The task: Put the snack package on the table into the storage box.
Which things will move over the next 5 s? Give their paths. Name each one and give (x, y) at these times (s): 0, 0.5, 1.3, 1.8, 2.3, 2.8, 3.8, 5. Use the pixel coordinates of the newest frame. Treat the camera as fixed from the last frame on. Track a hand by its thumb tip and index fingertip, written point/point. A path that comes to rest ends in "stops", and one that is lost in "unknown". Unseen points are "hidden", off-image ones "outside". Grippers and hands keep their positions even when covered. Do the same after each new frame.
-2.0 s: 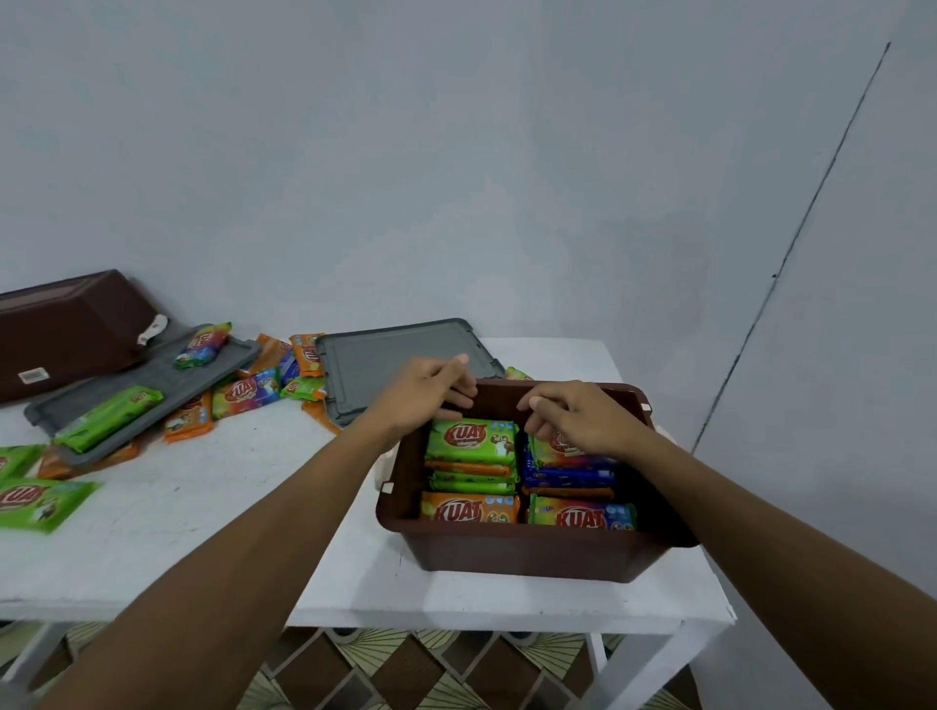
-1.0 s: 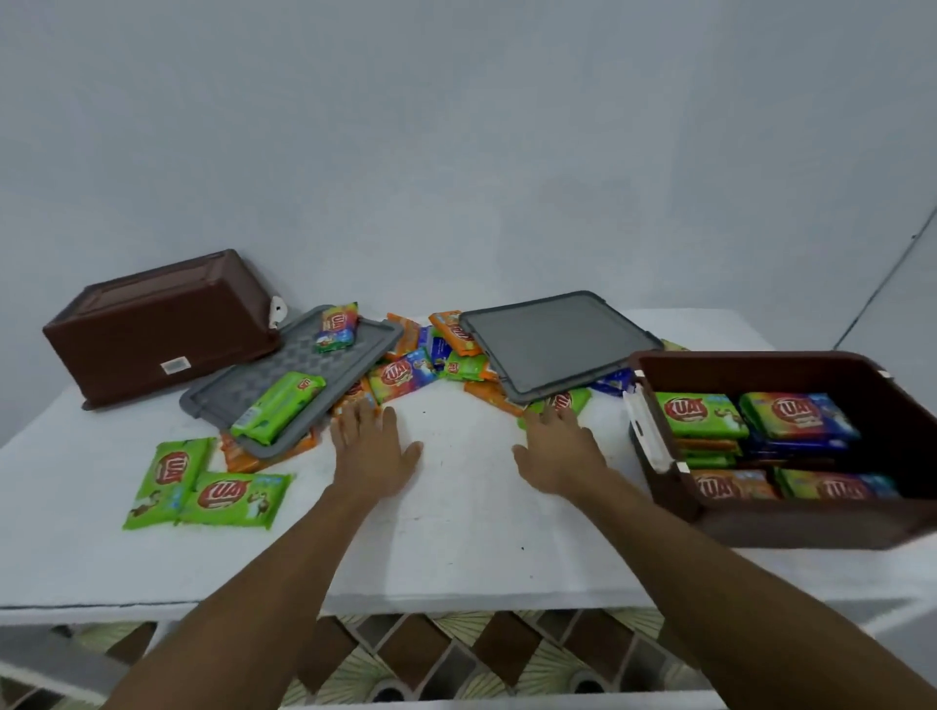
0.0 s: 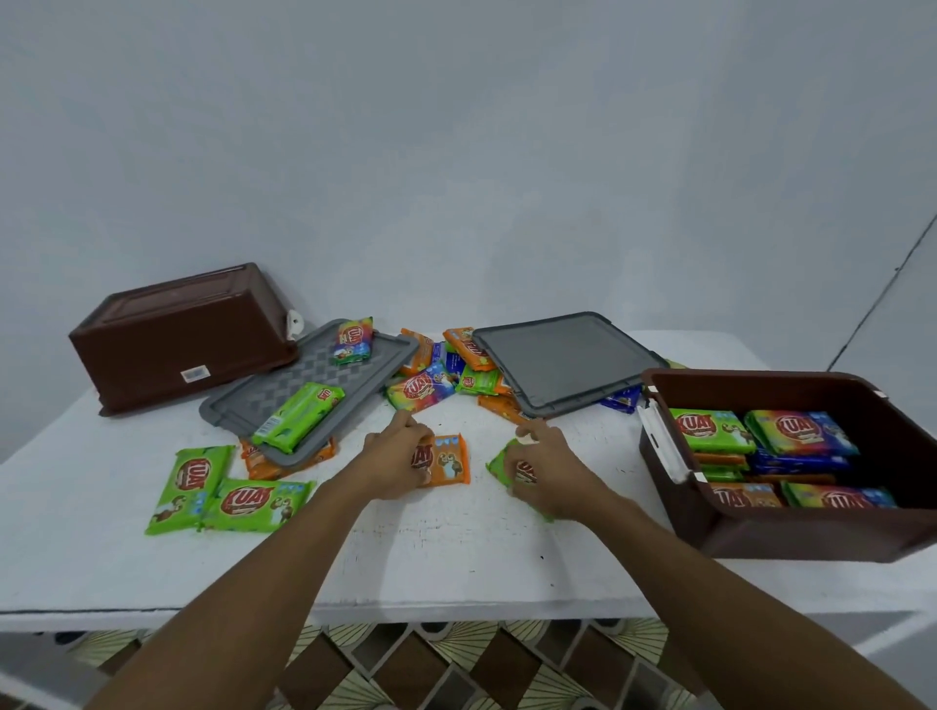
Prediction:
orange snack pack: (436, 461) (456, 441) (778, 471) (745, 493) stops
green snack pack: (518, 470) (552, 445) (842, 473) (825, 496) (819, 491) stops
rainbow snack pack: (422, 389) (422, 389) (422, 389) (422, 389) (422, 389) (422, 389) (431, 427) (670, 376)
orange snack pack: (502, 407) (502, 407) (502, 407) (502, 407) (502, 407) (502, 407) (491, 430) (779, 396)
left hand: (429, 475)/(430, 430) (463, 433)/(460, 417) (778, 446)/(781, 445) (746, 484)/(747, 472) (731, 432)/(733, 425) (552, 435)/(549, 416) (430, 434)/(420, 438) (718, 404)/(678, 367)
right hand: (501, 489)/(500, 467) (540, 437)/(526, 408) (855, 469)/(819, 446) (860, 484)/(811, 473) (823, 437)/(789, 434) (664, 406)/(647, 410) (475, 458)/(491, 419) (779, 410)/(767, 370)

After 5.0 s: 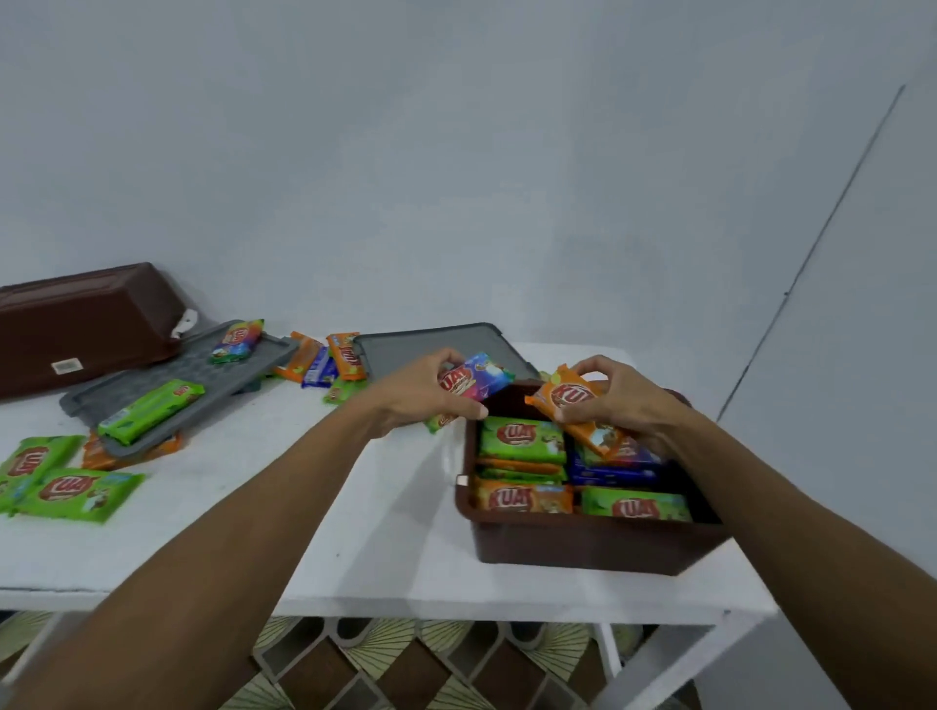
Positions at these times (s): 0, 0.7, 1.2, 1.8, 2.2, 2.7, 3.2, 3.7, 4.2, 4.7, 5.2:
rainbow snack pack: (467, 384) (533, 432) (519, 431) stops
orange snack pack: (577, 407) (607, 436) (603, 435) stops
green snack pack: (32, 467) (32, 467) (32, 467) (32, 467) (39, 469) (57, 502) (146, 480) (419, 406) (529, 484) (532, 493) (518, 502)
green snack pack: (78, 493) (78, 493) (78, 493) (78, 493) (87, 495) (182, 499) (236, 465) (544, 434) (644, 491) (647, 501) (638, 503)
left hand: (489, 411)/(474, 374) (543, 447)/(543, 406) (486, 416)/(484, 396) (149, 482)/(157, 476) (0, 502)/(29, 484) (52, 536)/(1, 494) (113, 465)/(138, 442) (423, 407)/(419, 355) (519, 460)/(530, 448) (535, 485)/(538, 474) (491, 453)/(522, 421)
right hand: (553, 420)/(565, 382) (613, 457)/(596, 418) (557, 430)/(547, 414) (239, 478)/(235, 478) (95, 521)/(96, 486) (144, 536)/(175, 480) (210, 461)/(224, 444) (540, 435)/(535, 421) (638, 484)/(615, 479) (636, 479)/(606, 467) (622, 454)/(608, 430)

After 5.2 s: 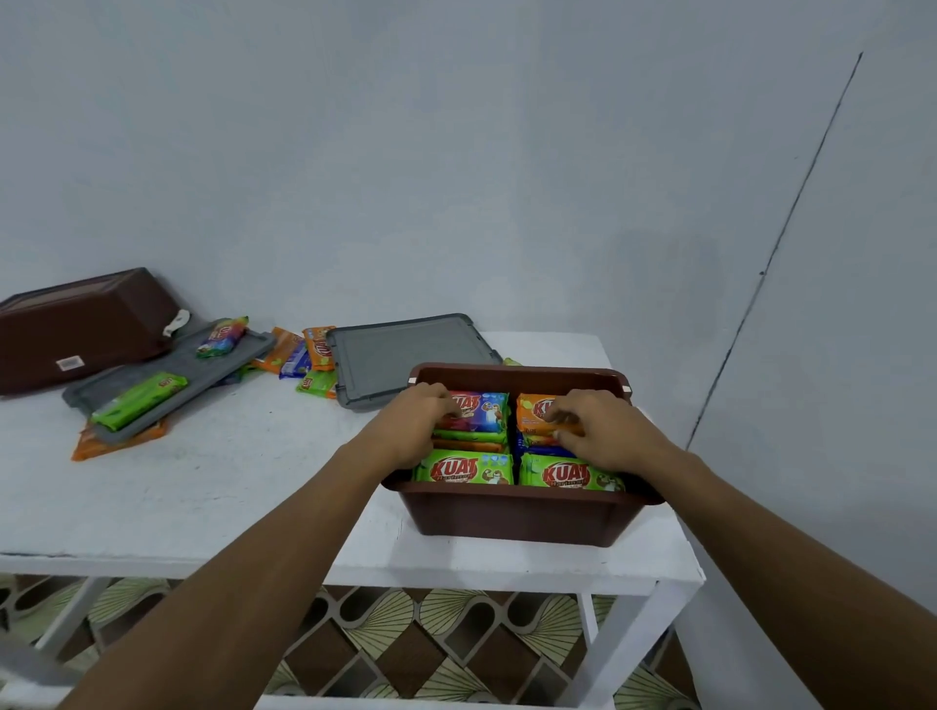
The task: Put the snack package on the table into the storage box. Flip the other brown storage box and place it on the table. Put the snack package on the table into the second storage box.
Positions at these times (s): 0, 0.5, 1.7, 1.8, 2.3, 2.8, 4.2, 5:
brown storage box: (78, 329) (78, 329) (78, 329) (78, 329) (78, 329) (65, 329) outside outside
left hand: (431, 432)/(463, 402) (406, 438)/(440, 395) (125, 413)/(132, 404) (90, 408)/(105, 404) (75, 395)/(88, 387) outside outside (116, 375)/(113, 366)
right hand: (552, 431)/(544, 409) (531, 434)/(526, 411) (177, 412)/(184, 405) (152, 413)/(159, 405) (129, 368)/(136, 358) (50, 292)/(121, 295) outside/(15, 369) (183, 338)/(182, 341)

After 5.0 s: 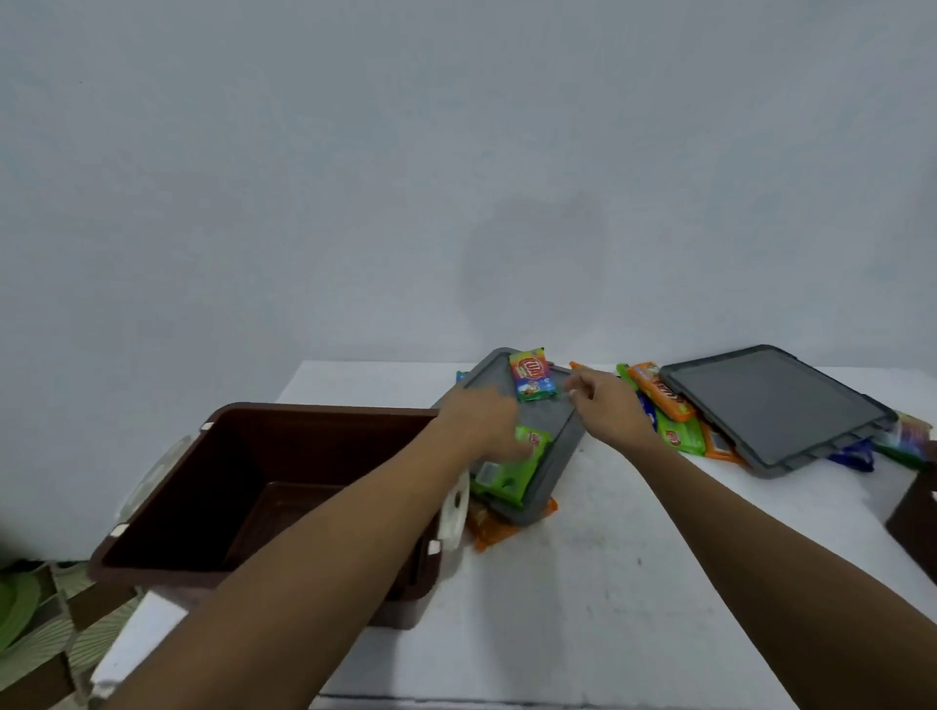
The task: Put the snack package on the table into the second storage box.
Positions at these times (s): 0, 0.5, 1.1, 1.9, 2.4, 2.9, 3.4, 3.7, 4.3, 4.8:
green snack pack: (511, 466) (528, 416) (393, 391) (295, 503) (296, 524) (281, 503) (304, 502) stops
rainbow snack pack: (533, 373) (528, 372) (499, 369) (397, 508) (387, 512) (384, 505) stops
orange snack pack: (507, 524) (507, 524) (507, 524) (507, 524) (507, 524) (507, 524) (507, 524) (507, 524) (483, 508) (539, 508)
green snack pack: (679, 430) (679, 430) (679, 430) (679, 430) (679, 430) (679, 430) (679, 430) (677, 431) (652, 479) (657, 492)
left hand: (537, 442)/(501, 426) (552, 405)/(526, 422) (406, 327)/(430, 392) (287, 471)/(279, 462) (287, 525)/(321, 489) (305, 494)/(312, 475) (454, 419)/(447, 421) (587, 437)/(571, 438) (578, 482)/(568, 461) (571, 525)/(564, 484)
right hand: (578, 390)/(564, 391) (515, 385)/(538, 362) (497, 370)/(492, 366) (378, 498)/(371, 483) (373, 506)/(374, 476) (360, 476)/(364, 458) (591, 451)/(584, 442) (675, 468)/(683, 426) (652, 512)/(662, 480) (702, 487)/(682, 462)

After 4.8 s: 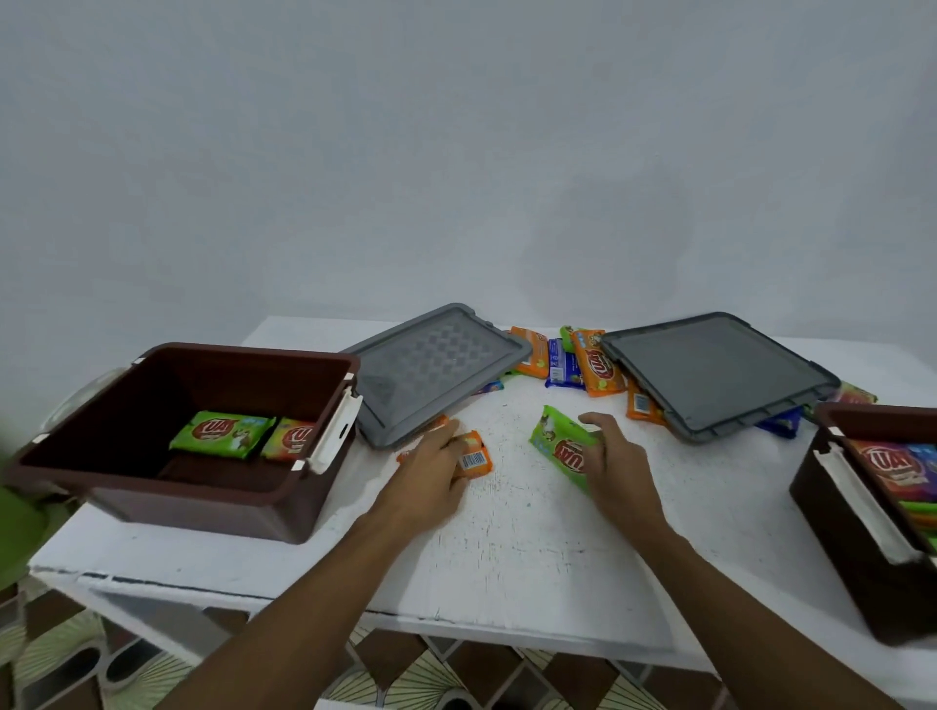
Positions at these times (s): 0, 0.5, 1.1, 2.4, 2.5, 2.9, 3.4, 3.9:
orange snack pack: (451, 455) (465, 462) (295, 356) (185, 478) (186, 479) stops
green snack pack: (568, 447) (577, 451) (433, 361) (263, 491) (261, 490) (270, 491) stops
left hand: (466, 468)/(468, 431) (473, 417)/(473, 451) (306, 334)/(317, 340) (213, 452)/(193, 465) (206, 453)/(197, 467) (221, 424)/(216, 440) (282, 383)/(283, 395) (498, 355)/(493, 371)
right hand: (594, 438)/(581, 415) (577, 442)/(575, 430) (427, 340)/(425, 318) (273, 462)/(266, 470) (271, 462)/(262, 471) (254, 410)/(254, 448) (314, 350)/(308, 363) (588, 379)/(586, 365)

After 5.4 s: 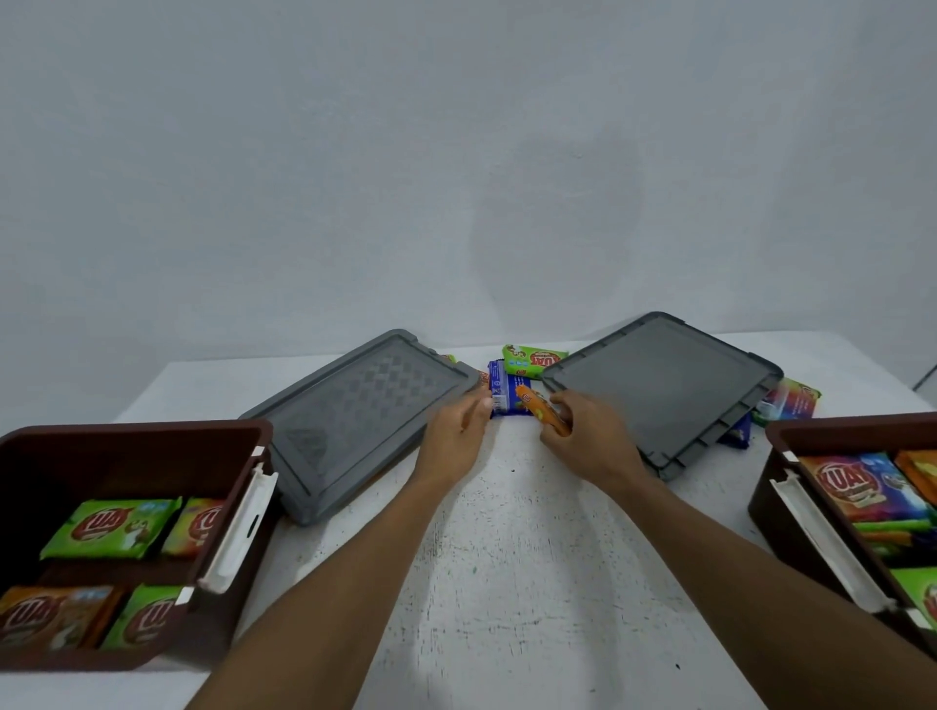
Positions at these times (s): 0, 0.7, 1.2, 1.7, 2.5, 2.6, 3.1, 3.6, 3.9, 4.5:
orange snack pack: (480, 391) (467, 431) (441, 443) (242, 416) (76, 542) (54, 548) (49, 550) (16, 552) (16, 544) (43, 534)
orange snack pack: (543, 410) (546, 442) (523, 459) (370, 439) (189, 527) (194, 528) (202, 524) (186, 525) (179, 526) (203, 525)
left hand: (491, 397)/(490, 388) (498, 455)/(475, 425) (434, 425)/(446, 433) (241, 394)/(257, 407) (109, 479)/(123, 487) (100, 468)/(105, 493) (94, 532)/(106, 525) (100, 505)/(100, 531) (101, 488)/(102, 515) (318, 391)/(327, 407)
right hand: (541, 423)/(548, 399) (554, 421)/(555, 425) (521, 431)/(524, 434) (363, 396)/(336, 415) (159, 525)/(165, 505) (172, 503)/(172, 491) (195, 553)/(194, 521) (168, 507)/(167, 517) (161, 500)/(160, 518) (481, 453)/(475, 437)

